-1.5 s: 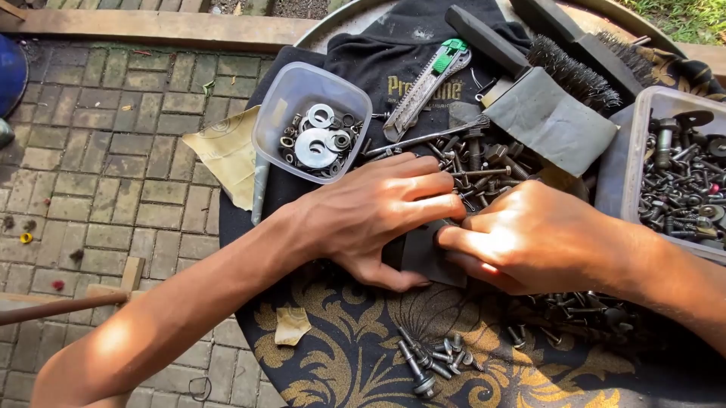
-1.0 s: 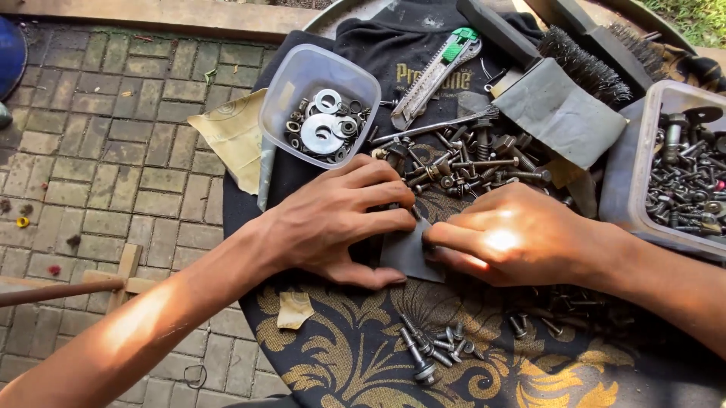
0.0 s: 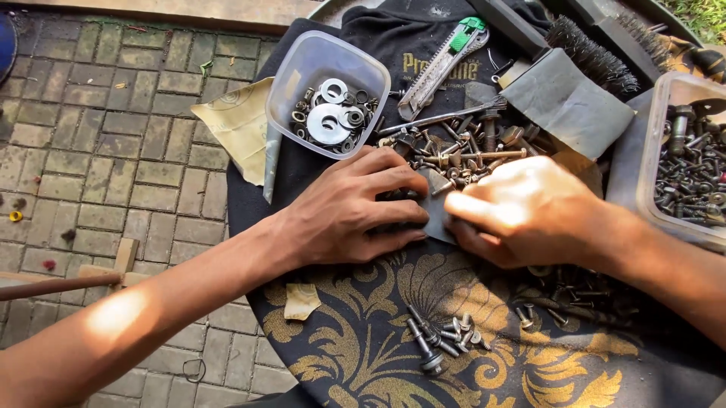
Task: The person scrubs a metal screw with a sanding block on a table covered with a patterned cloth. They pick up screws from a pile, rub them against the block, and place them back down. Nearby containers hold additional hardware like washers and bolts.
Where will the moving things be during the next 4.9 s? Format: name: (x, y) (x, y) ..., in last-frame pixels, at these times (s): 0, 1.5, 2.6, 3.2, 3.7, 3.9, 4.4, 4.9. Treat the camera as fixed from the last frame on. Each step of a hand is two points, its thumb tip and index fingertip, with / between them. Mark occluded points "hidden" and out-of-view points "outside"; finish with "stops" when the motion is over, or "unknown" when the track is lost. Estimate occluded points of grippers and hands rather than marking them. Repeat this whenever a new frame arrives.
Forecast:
left hand: (426, 233)/(421, 218) (418, 237)/(412, 228) (410, 251)/(406, 244) (417, 242)/(408, 238) (414, 246)/(405, 237) (413, 255)/(402, 238) (415, 252)/(408, 222) (426, 261)/(433, 197)
right hand: (453, 219)/(467, 219) (440, 249)/(467, 245) (447, 203)/(460, 204) (457, 190)/(468, 197) (439, 215)/(462, 208) (437, 219)/(456, 211) (439, 216)/(460, 216) (438, 215)/(457, 211)

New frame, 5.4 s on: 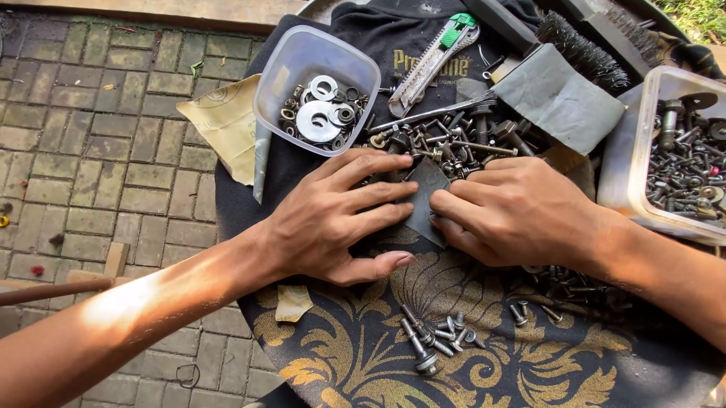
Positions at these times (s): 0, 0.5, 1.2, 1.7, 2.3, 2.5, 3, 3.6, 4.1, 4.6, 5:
small grey sandpaper piece: (425, 204) (424, 206) (435, 211) (428, 234) (421, 242) (424, 231) (451, 206) (433, 194) (449, 214) (457, 211) (446, 209)
small metal screw: hidden hidden (438, 185) (441, 154) (450, 189) (453, 202) (458, 180) hidden hidden hidden hidden
left hand: (415, 255)/(409, 211) (404, 277)/(396, 240) (410, 257)/(418, 214) (408, 277)/(410, 242) (408, 281)/(405, 250) (413, 271)/(408, 239) (414, 274)/(433, 206) (411, 277)/(411, 216) (415, 272)/(409, 228) (418, 268)/(412, 230) (416, 265)/(408, 230)
right hand: (433, 218)/(449, 214) (438, 208)/(436, 201) (441, 188)/(442, 177) (447, 157)/(441, 142) (432, 143)/(430, 135) (457, 200)/(447, 193) (460, 176)/(462, 171) (433, 204)/(435, 194) (430, 195)/(446, 190) (440, 194)/(449, 186) (441, 203)/(454, 213)

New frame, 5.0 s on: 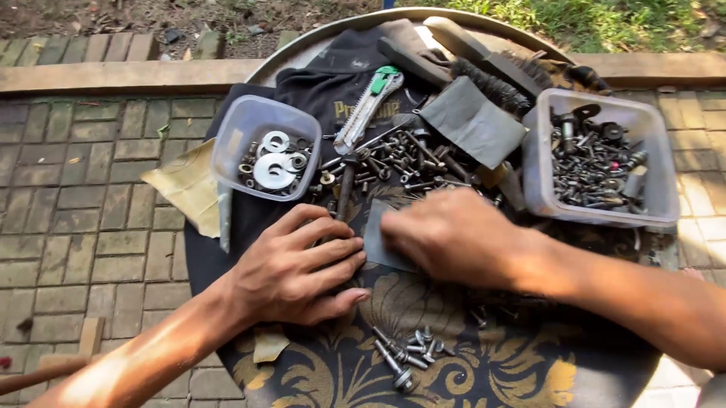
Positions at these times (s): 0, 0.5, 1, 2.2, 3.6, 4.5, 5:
small grey sandpaper piece: (386, 238) (386, 242) (376, 249) (383, 244) (386, 238) stops
small metal screw: hidden (389, 215) (366, 235) hidden hidden hidden hidden
left hand: (372, 291)/(362, 260) (371, 291)/(361, 259) (370, 290)/(360, 262) (369, 288)/(365, 263) (368, 282)/(363, 263) stops
right hand: (392, 231)/(405, 238) (380, 221)/(385, 212) (368, 239)/(374, 227) (375, 223)/(376, 210) (392, 221)/(403, 211) (400, 247)/(409, 237) (404, 248)/(412, 228)

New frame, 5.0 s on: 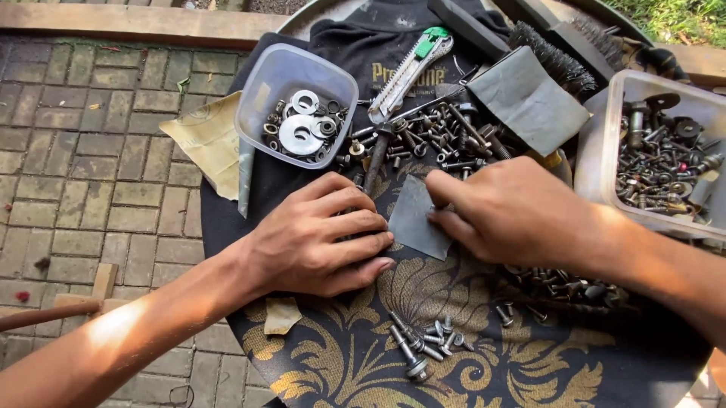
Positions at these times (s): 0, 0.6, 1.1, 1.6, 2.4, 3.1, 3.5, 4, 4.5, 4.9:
small grey sandpaper piece: (419, 220) (414, 218) (420, 222) (417, 228) (408, 207) (419, 225) (407, 214) (410, 228) stops
right hand: (430, 231)/(442, 211) (429, 237)/(438, 223) (418, 189)/(429, 183) (417, 193)/(408, 199) (400, 224)/(408, 218) (408, 183)/(424, 180) (401, 223)/(400, 219) (400, 213)/(407, 197) (401, 205)/(412, 193) (400, 217)/(410, 207)

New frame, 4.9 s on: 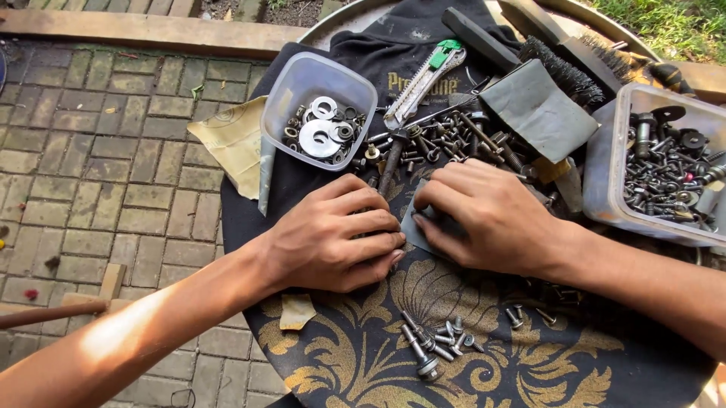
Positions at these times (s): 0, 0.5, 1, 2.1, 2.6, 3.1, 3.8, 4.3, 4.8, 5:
small grey sandpaper piece: (421, 227) (424, 228) (430, 227) (426, 229) (424, 216) (424, 216) (432, 220) stops
right hand: (415, 218)/(425, 209) (417, 214)/(422, 199) (426, 196)/(435, 177) (423, 207)/(424, 196) (421, 235)/(428, 230) (436, 240)/(443, 232) (447, 217)/(461, 206) (454, 247)/(461, 229) (454, 268)/(454, 245) (457, 264)/(455, 244)

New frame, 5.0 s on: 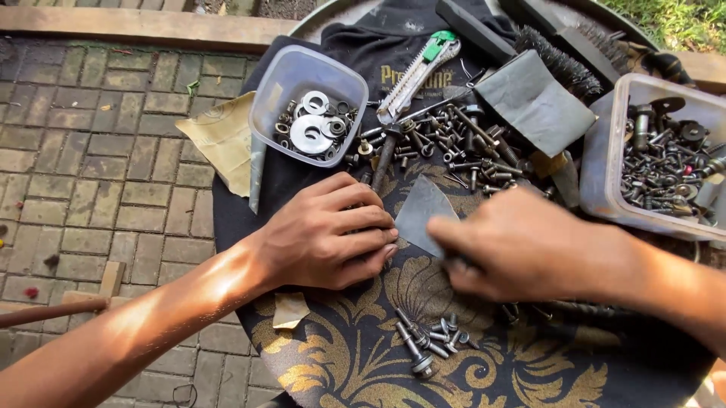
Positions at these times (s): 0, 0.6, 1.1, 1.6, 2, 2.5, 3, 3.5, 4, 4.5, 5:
small grey sandpaper piece: (425, 214) (425, 218) (429, 224) (421, 230) (419, 231) (416, 230) stops
left hand: (400, 249)/(394, 242) (402, 245)/(396, 238) (403, 248)/(390, 245) (403, 268)/(394, 245) (409, 273)/(400, 239) (404, 257)/(392, 233) (398, 252)/(385, 237) (403, 283)/(399, 268) (474, 253)/(432, 241) (506, 184)/(439, 186) (534, 172)/(444, 187)
right hand: (454, 262)/(451, 242) (440, 224)/(444, 205) (435, 199)/(429, 184) (424, 216)/(414, 194) (424, 219)/(412, 196) (429, 217)/(407, 193) (425, 215)/(394, 175) (421, 218)/(400, 184) (435, 213)/(431, 181) (411, 217)/(433, 184) (408, 208)/(429, 178)

